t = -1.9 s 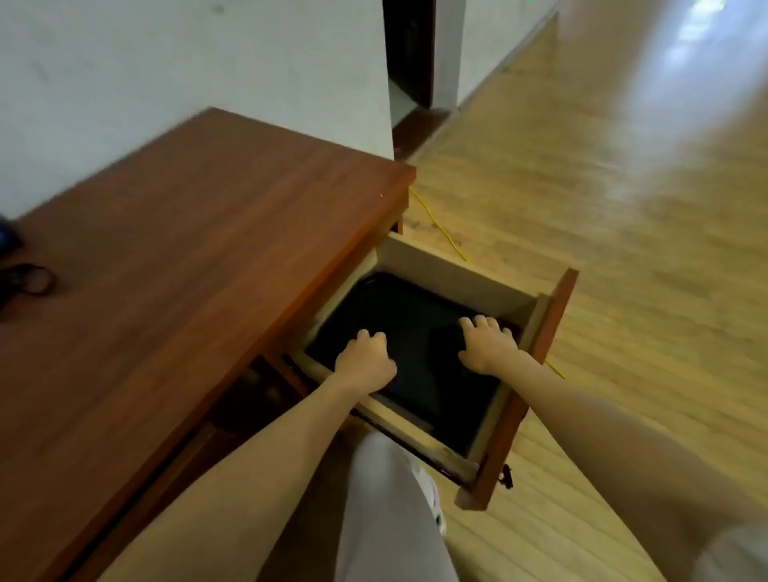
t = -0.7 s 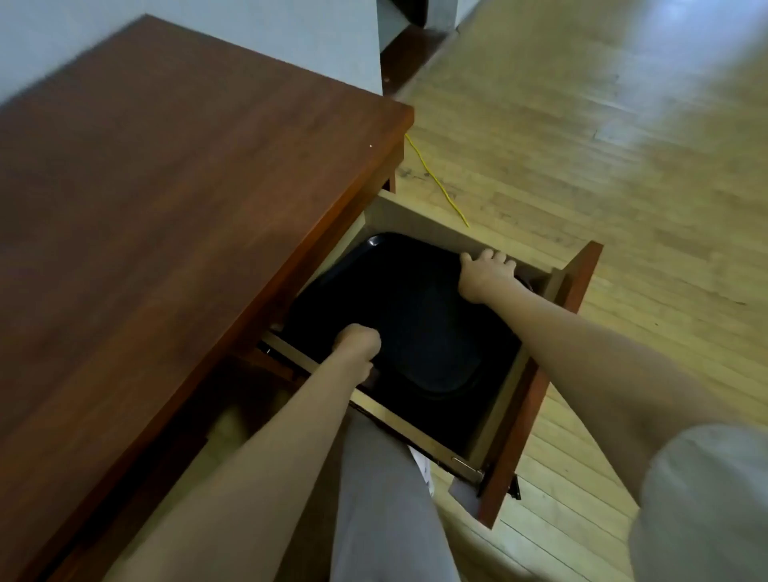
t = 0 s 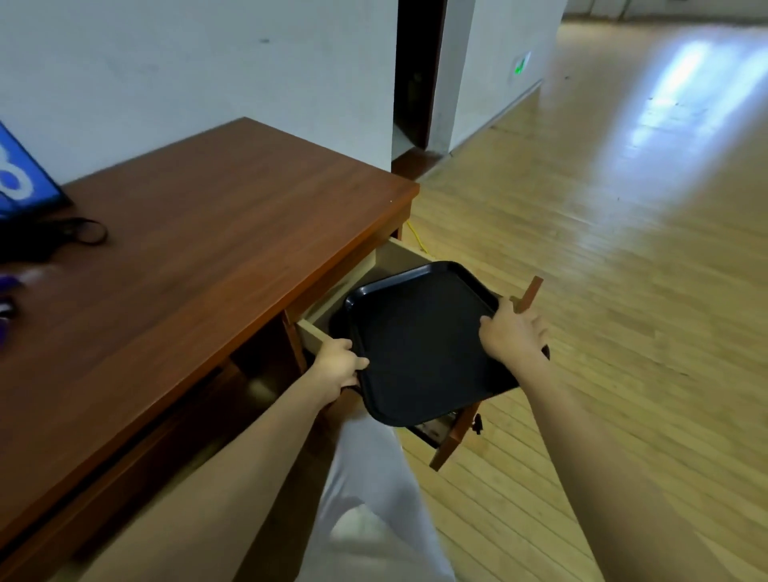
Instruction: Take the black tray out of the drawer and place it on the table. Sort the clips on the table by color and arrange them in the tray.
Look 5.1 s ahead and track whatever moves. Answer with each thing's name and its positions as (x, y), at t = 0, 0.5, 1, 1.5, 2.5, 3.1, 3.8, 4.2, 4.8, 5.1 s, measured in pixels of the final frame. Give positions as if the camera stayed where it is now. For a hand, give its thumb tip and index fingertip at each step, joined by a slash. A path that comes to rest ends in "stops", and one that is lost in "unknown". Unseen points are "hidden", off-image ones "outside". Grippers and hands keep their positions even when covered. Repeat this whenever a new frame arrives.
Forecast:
black tray: (432, 342) (420, 338) (284, 314) (158, 387) (87, 396) outside (12, 413) stops
black whistle with silver tip: hidden outside outside outside outside outside outside outside (5, 303) (9, 300)
left hand: (363, 366)/(354, 344) (343, 360)/(314, 324) (218, 353)/(182, 309) (74, 451)/(61, 453) (26, 465)/outside outside outside outside outside outside
right hand: (491, 317)/(504, 311) (492, 314)/(505, 305) (369, 280)/(381, 257) (232, 316)/(241, 290) (101, 385)/(97, 354) (59, 382)/(71, 349) (75, 355)/(86, 326) (29, 341)/(36, 317) (4, 301)/outside (7, 299)/outside

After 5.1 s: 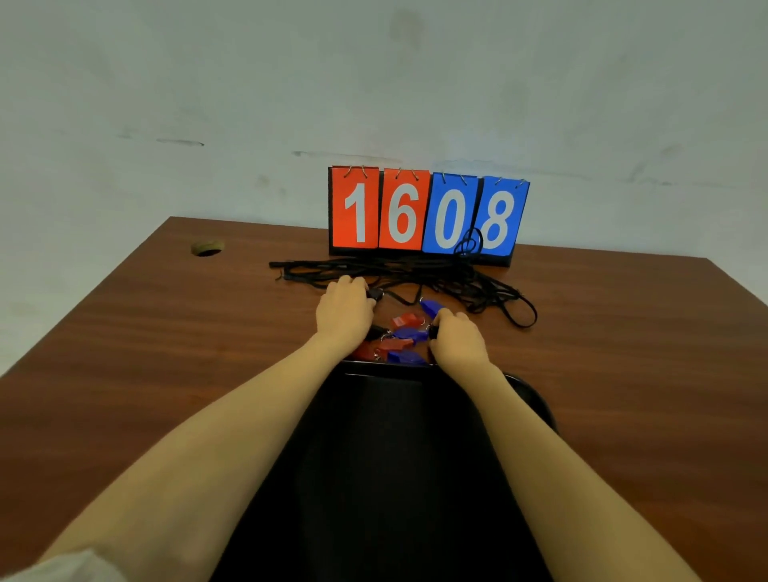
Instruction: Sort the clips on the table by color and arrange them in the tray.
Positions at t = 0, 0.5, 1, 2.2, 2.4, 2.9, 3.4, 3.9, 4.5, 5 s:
black whistle with silver tip: (374, 294) (353, 347) (321, 424) (296, 391) (293, 392) (292, 391) (291, 392) hidden hidden (288, 391)
black whistle with silver tip: (433, 331) (455, 342) (438, 428) (313, 393) (312, 390) (314, 393) (312, 394) hidden hidden hidden
black whistle: (377, 331) (377, 331) (377, 331) (377, 331) (377, 331) (377, 331) (377, 331) (377, 331) (379, 324) (375, 353)
blue whistle: (407, 358) (407, 358) (407, 358) (407, 358) (407, 358) (407, 358) (407, 358) (407, 358) (404, 346) (441, 347)
left hand: (373, 295)/(364, 287) (347, 367)/(347, 355) (309, 412)/(308, 394) (288, 398)/(300, 379) (281, 397)/(297, 381) (284, 400)/(297, 367) (281, 400)/(295, 368) (340, 361)/(351, 330) (367, 317)/(369, 308) (380, 357)/(384, 322)
right hand: (439, 336)/(439, 316) (442, 346)/(450, 310) (433, 416)/(434, 371) (308, 406)/(319, 378) (310, 402)/(321, 365) (313, 405)/(322, 362) (312, 404)/(323, 359) (418, 352)/(420, 346) (399, 342)/(415, 332) (452, 354)/(446, 340)

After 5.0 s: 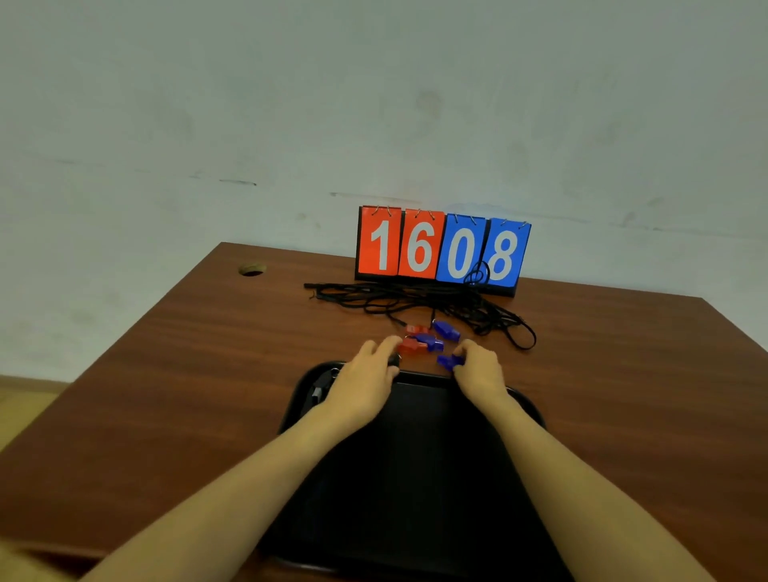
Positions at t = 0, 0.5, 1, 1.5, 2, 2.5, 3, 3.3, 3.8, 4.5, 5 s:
black whistle: (394, 360) (403, 414) (402, 437) (386, 406) (378, 399) (375, 401) (368, 400) (365, 395) (366, 394) hidden hidden
blue whistle: (450, 361) (451, 400) (452, 425) (435, 430) (441, 427) (425, 446) (415, 421) (402, 409) (388, 400) stops
left hand: (398, 362)/(403, 334) (409, 416)/(397, 409) (400, 441)/(416, 415) (381, 413)/(396, 383) (377, 405)/(385, 378) (374, 408)/(382, 384) (369, 405)/(375, 381) (365, 401)/(373, 377) (365, 401)/(372, 375) (364, 407)/(376, 371) (366, 401)/(377, 370)
right hand: (459, 367)/(455, 355) (454, 411)/(455, 386) (454, 433)/(461, 409) (446, 432)/(444, 410) (425, 431)/(438, 392) (433, 444)/(419, 414) (410, 429)/(411, 400) (396, 416)/(394, 389) (386, 406)/(384, 375) stops

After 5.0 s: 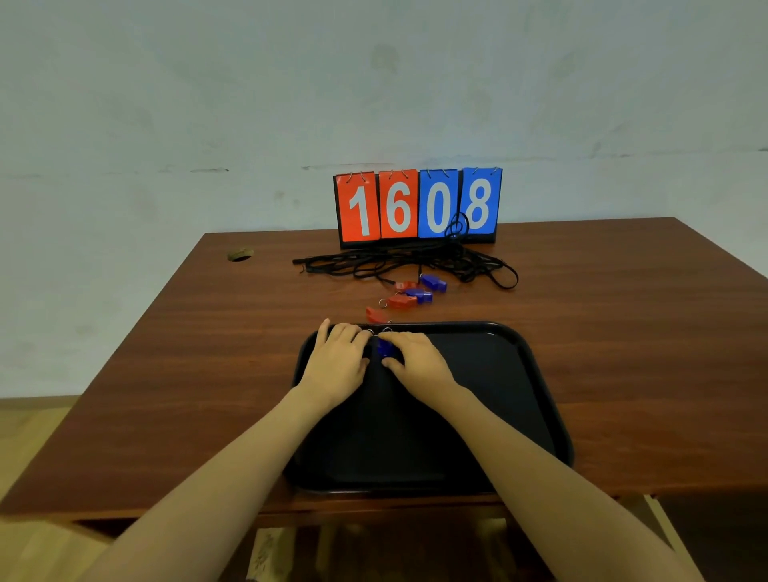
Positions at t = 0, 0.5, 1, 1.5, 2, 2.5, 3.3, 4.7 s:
blue whistle: (420, 295) (420, 295) (432, 300) (453, 327) (438, 382) (416, 359) (404, 344) (403, 344)
blue whistle: (434, 283) (434, 283) (440, 283) (489, 277) (484, 340) (462, 359) (439, 349) (426, 343)
left hand: (366, 354)/(371, 325) (397, 314)/(401, 296) (420, 302)/(426, 286) (445, 331)/(459, 330) (427, 381)/(450, 354) (415, 358)/(419, 338) (382, 351)/(375, 318) (399, 361)/(404, 333)
right hand: (384, 357)/(382, 327) (456, 301)/(448, 281) (450, 288)/(439, 271) (488, 283)/(485, 260) (476, 341)/(472, 321) (452, 364)/(452, 340) (429, 350)/(436, 335) (419, 350)/(424, 328)

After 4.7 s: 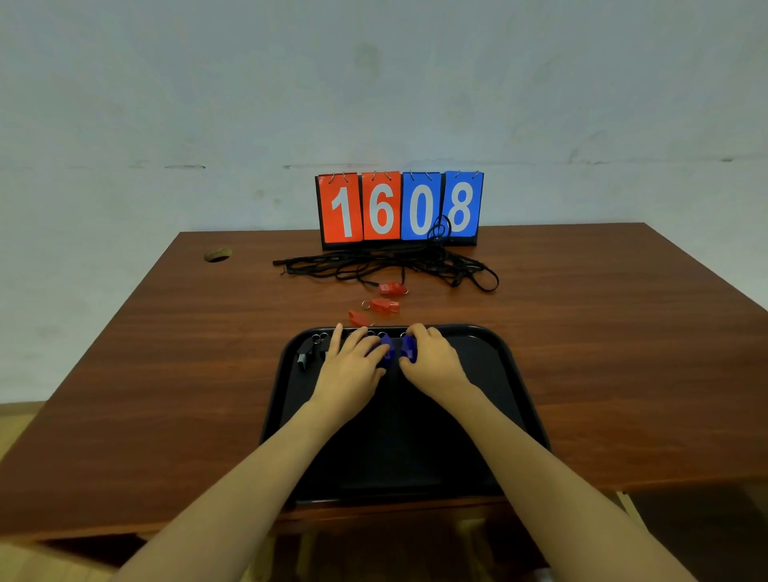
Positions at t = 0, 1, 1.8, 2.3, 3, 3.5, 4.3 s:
red whistle: (359, 318) (359, 318) (368, 283) (439, 343) (462, 381) hidden hidden
red whistle: (384, 306) (384, 306) (440, 295) (488, 317) (492, 338) (482, 349) (463, 341)
left hand: (382, 365)/(387, 336) (349, 316)/(366, 305) (374, 286)/(368, 274) (453, 343)/(449, 321) (451, 372)/(457, 358) (440, 369)/(451, 345) (431, 353)/(435, 340)
right hand: (402, 354)/(407, 331) (403, 301)/(393, 282) (441, 301)/(433, 278) (480, 322)/(478, 303) (482, 343)/(481, 324) (485, 337)/(487, 340) (463, 332)/(457, 318)

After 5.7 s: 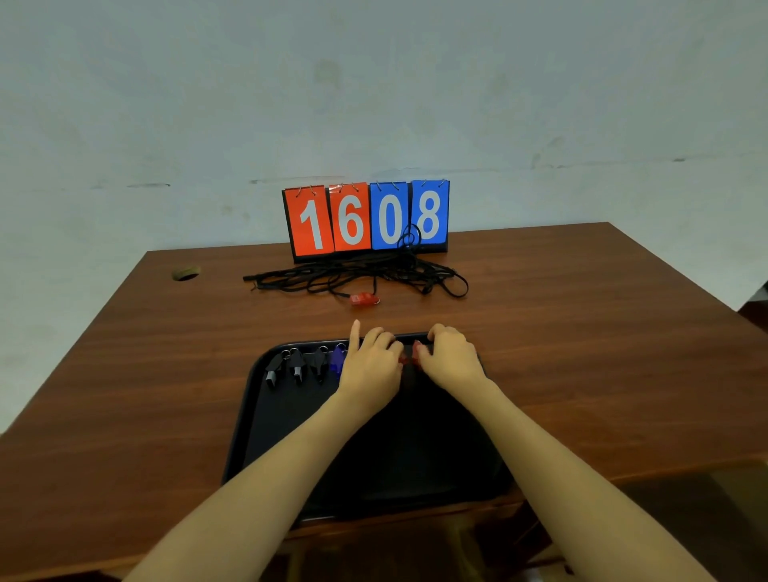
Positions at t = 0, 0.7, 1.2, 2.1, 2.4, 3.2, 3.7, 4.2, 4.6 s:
red whistle: (364, 299) (365, 298) (383, 304) (453, 335) (458, 362) (444, 360) (441, 349) stops
left hand: (398, 356)/(399, 341) (351, 303)/(356, 289) (367, 302)/(372, 290) (457, 341)/(451, 343) (427, 391)/(425, 377) (426, 434)/(417, 391) (427, 429)/(416, 389) (428, 422)/(416, 383) (401, 335)/(399, 334)
right hand: (419, 342)/(430, 338) (373, 303)/(363, 285) (384, 306)/(386, 296) (449, 322)/(453, 304) (447, 356)/(456, 342) (445, 364)/(444, 345) (439, 351)/(442, 337) (444, 352)/(450, 327) (437, 316)/(437, 299)

